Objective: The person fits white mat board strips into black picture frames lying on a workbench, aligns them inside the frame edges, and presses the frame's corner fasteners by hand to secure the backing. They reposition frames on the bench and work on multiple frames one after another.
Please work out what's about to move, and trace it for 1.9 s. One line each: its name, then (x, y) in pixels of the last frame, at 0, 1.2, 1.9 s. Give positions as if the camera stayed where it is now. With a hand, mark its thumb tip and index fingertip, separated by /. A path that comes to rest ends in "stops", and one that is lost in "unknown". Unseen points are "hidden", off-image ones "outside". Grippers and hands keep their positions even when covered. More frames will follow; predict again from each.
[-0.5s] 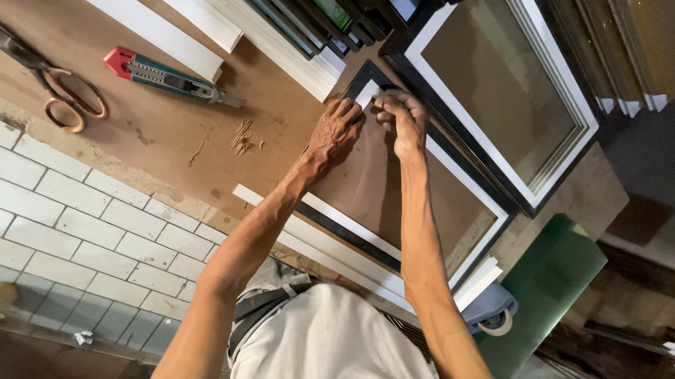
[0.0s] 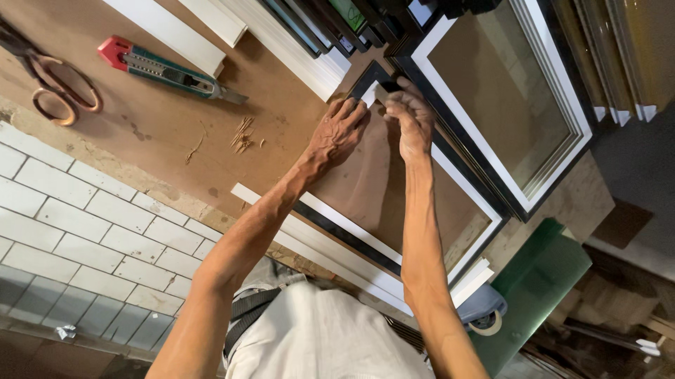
right hand: (390, 102)/(390, 97) (383, 90)/(387, 84) (382, 87)/(383, 81)

